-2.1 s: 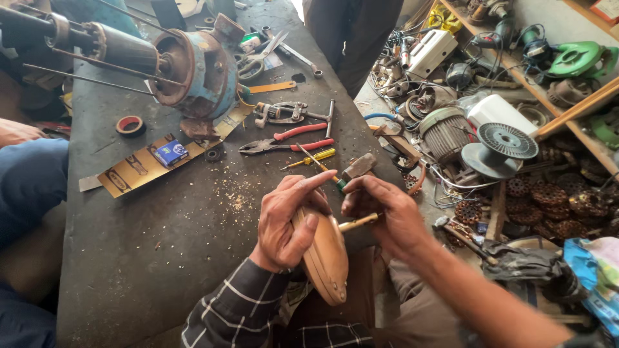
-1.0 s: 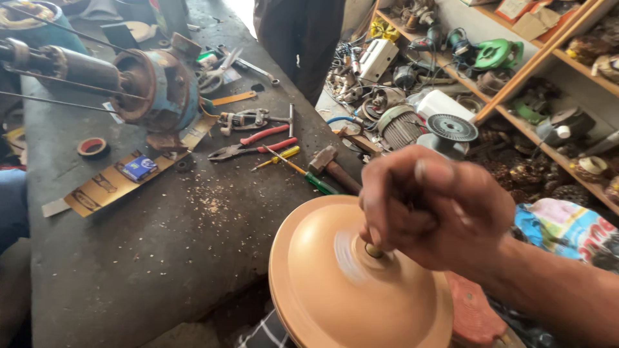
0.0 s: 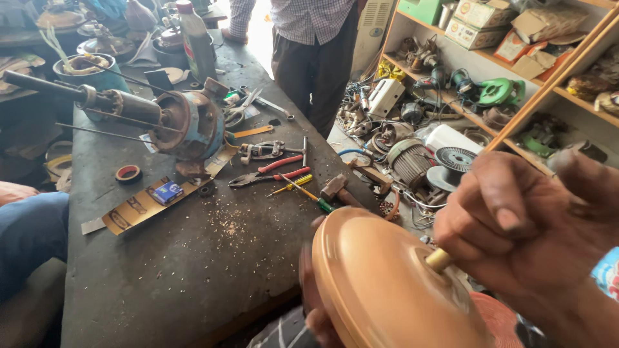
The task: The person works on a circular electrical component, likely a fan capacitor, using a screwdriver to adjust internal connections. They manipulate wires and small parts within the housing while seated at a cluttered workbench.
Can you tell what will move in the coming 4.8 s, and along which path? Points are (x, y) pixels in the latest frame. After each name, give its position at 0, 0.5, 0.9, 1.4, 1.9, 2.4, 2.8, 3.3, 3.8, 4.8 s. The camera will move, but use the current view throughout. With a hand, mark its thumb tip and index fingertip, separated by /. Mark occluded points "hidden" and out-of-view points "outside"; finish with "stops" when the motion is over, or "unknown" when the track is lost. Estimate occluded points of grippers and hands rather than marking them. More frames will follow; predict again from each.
round tan fan motor housing: (392, 285) (384, 283) (316, 268) (267, 237) (263, 230) (255, 228) (257, 229) (261, 231) (256, 232) (255, 229)
left hand: (314, 244)/(360, 237) (306, 256)/(358, 250) (244, 252)/(297, 244) (228, 218)/(231, 202) (224, 214)/(219, 197) (225, 229)/(214, 211) (264, 226)/(247, 203) (267, 218)/(262, 208) (264, 221)/(260, 208) (253, 221)/(250, 219)
right hand: (576, 159)/(515, 225) (433, 221)/(390, 251) (327, 213)/(308, 242) (274, 165)/(255, 193) (274, 200)/(257, 188) (254, 211)/(257, 201) (263, 203)/(261, 195) (260, 207)/(262, 199) (258, 217)/(250, 208) (260, 214)/(254, 200)

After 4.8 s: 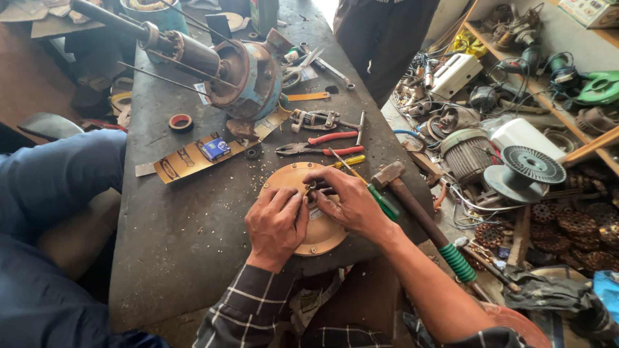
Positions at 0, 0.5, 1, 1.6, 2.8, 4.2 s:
left hand: (305, 200)/(301, 197) (311, 194)/(304, 191) (308, 209)/(306, 202) (314, 199)/(306, 197) (302, 215)/(298, 211) (316, 221)/(311, 211)
right hand: (312, 193)/(309, 177) (317, 188)/(313, 173) (319, 192)/(311, 175) (318, 189)/(315, 173) (309, 216)/(300, 200) (319, 220)/(327, 216)

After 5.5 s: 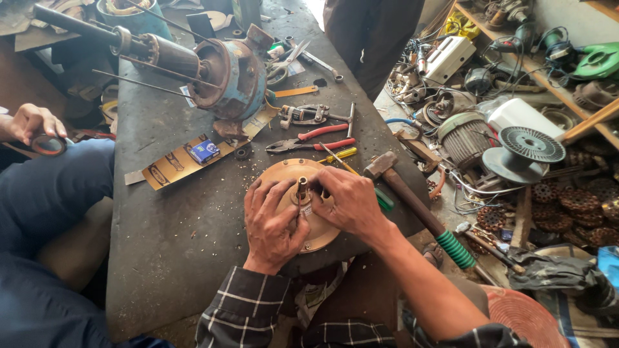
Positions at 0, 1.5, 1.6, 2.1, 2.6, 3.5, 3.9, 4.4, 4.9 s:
black capacitor with yellow wires: (297, 114) (293, 119) (292, 117) (282, 137) (235, 162) (219, 209) (303, 258) (371, 323) (400, 326)
white plastic capacitor clamp: (286, 116) hidden hidden (269, 146) (225, 179) (197, 194) (213, 205) (226, 209) (226, 209)
left hand: (301, 215)/(299, 207) (286, 228)/(272, 200) (290, 228)/(275, 200) (260, 194)/(235, 173) (234, 180)/(190, 160) (193, 204)/(133, 186) (209, 210)/(181, 182) (327, 306)/(319, 272) (389, 309)/(373, 271)
right hand: (310, 192)/(314, 182) (285, 125)/(287, 104) (286, 125)/(289, 108) (271, 154)/(266, 132) (229, 176)/(221, 162) (220, 219)/(216, 179) (310, 248)/(290, 237) (370, 301)/(353, 304) (399, 313)/(385, 309)

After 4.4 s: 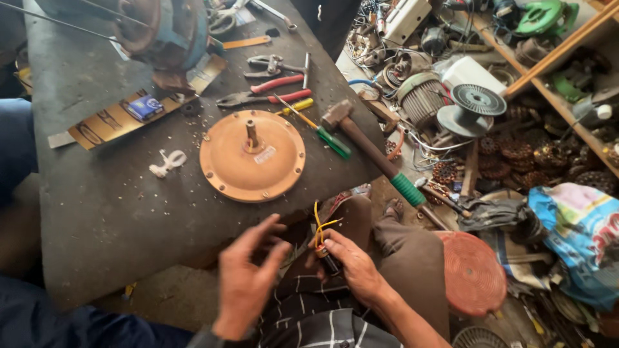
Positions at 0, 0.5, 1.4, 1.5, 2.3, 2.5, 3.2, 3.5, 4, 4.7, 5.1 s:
black capacitor with yellow wires: (328, 259) (353, 260) (350, 230) (349, 227) (360, 222) (361, 222) (359, 211) (354, 205) (353, 202) (356, 220) (356, 219)
left hand: (285, 247)/(277, 216) (347, 248)/(332, 215) (329, 217)/(316, 207) (325, 216)/(314, 206) (322, 206)/(314, 203) (322, 203)/(312, 199) (320, 198)/(310, 195) (320, 198)/(312, 196) (322, 199)/(315, 196) (326, 208)/(317, 206) (329, 211)/(320, 210)
right hand: (328, 242)/(313, 246) (356, 252)/(344, 250) (356, 217)/(352, 215) (354, 216)/(351, 214) (355, 216)/(353, 215) (356, 215)/(354, 214) (354, 207)/(362, 201) (349, 206)/(352, 201) (347, 203)/(353, 199) (355, 208)/(358, 203) (354, 209)/(354, 205)

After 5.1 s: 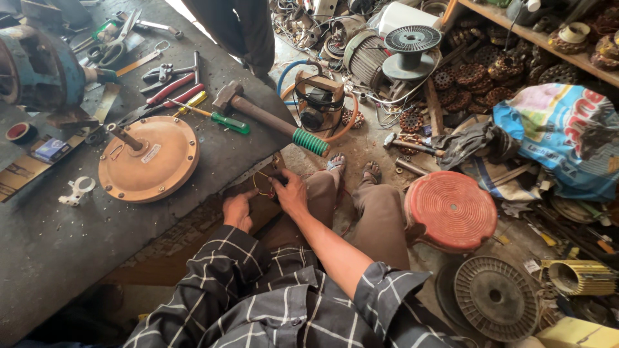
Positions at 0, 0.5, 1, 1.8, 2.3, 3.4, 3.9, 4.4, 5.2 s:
black capacitor with yellow wires: (278, 187) (278, 188) (277, 186) (272, 173) (271, 173) (279, 186) (230, 233) (190, 97) hidden
white plastic capacitor clamp: (77, 190) (77, 190) (77, 190) (77, 190) (77, 190) (77, 190) (77, 190) (57, 184) (42, 156)
left hand: (256, 189)/(252, 191) (254, 189)/(249, 192) (254, 184)/(252, 185) (256, 183)/(259, 184) (257, 183)/(259, 183) (255, 191)/(253, 194) (210, 212)/(199, 189) (59, 194)/(15, 170) (39, 167)/outside
right hand: (271, 178)/(273, 175) (272, 178)/(276, 175) (272, 176)/(276, 174) (267, 175)/(273, 168) (265, 174)/(272, 167) (273, 180)/(275, 178) (236, 243)/(233, 222) (178, 105)/(186, 90) (27, 154)/(3, 136)

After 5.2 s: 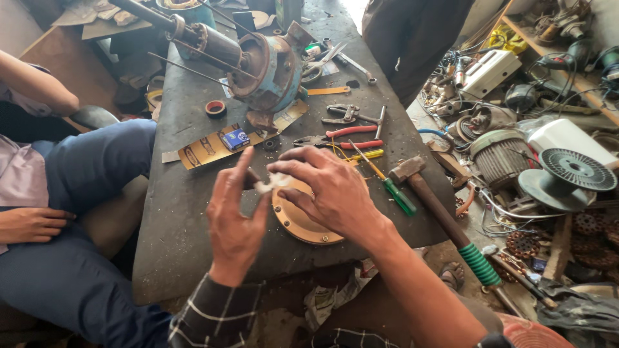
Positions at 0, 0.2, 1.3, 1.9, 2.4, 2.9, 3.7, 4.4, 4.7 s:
white plastic capacitor clamp: (274, 183) (292, 182) (326, 190) (327, 185) (329, 182) (328, 178) (323, 176) stops
left hand: (269, 193)/(247, 148) (292, 187)/(272, 139) (321, 179)/(315, 131) (322, 179)/(313, 133) (325, 194)/(314, 137) (325, 192)/(323, 137) stops
right hand: (283, 191)/(276, 169) (296, 188)/(291, 173) (334, 198)/(337, 184) (329, 192)/(334, 176) (331, 187)/(338, 167) (330, 184)/(337, 175) (325, 183)/(330, 174) stops

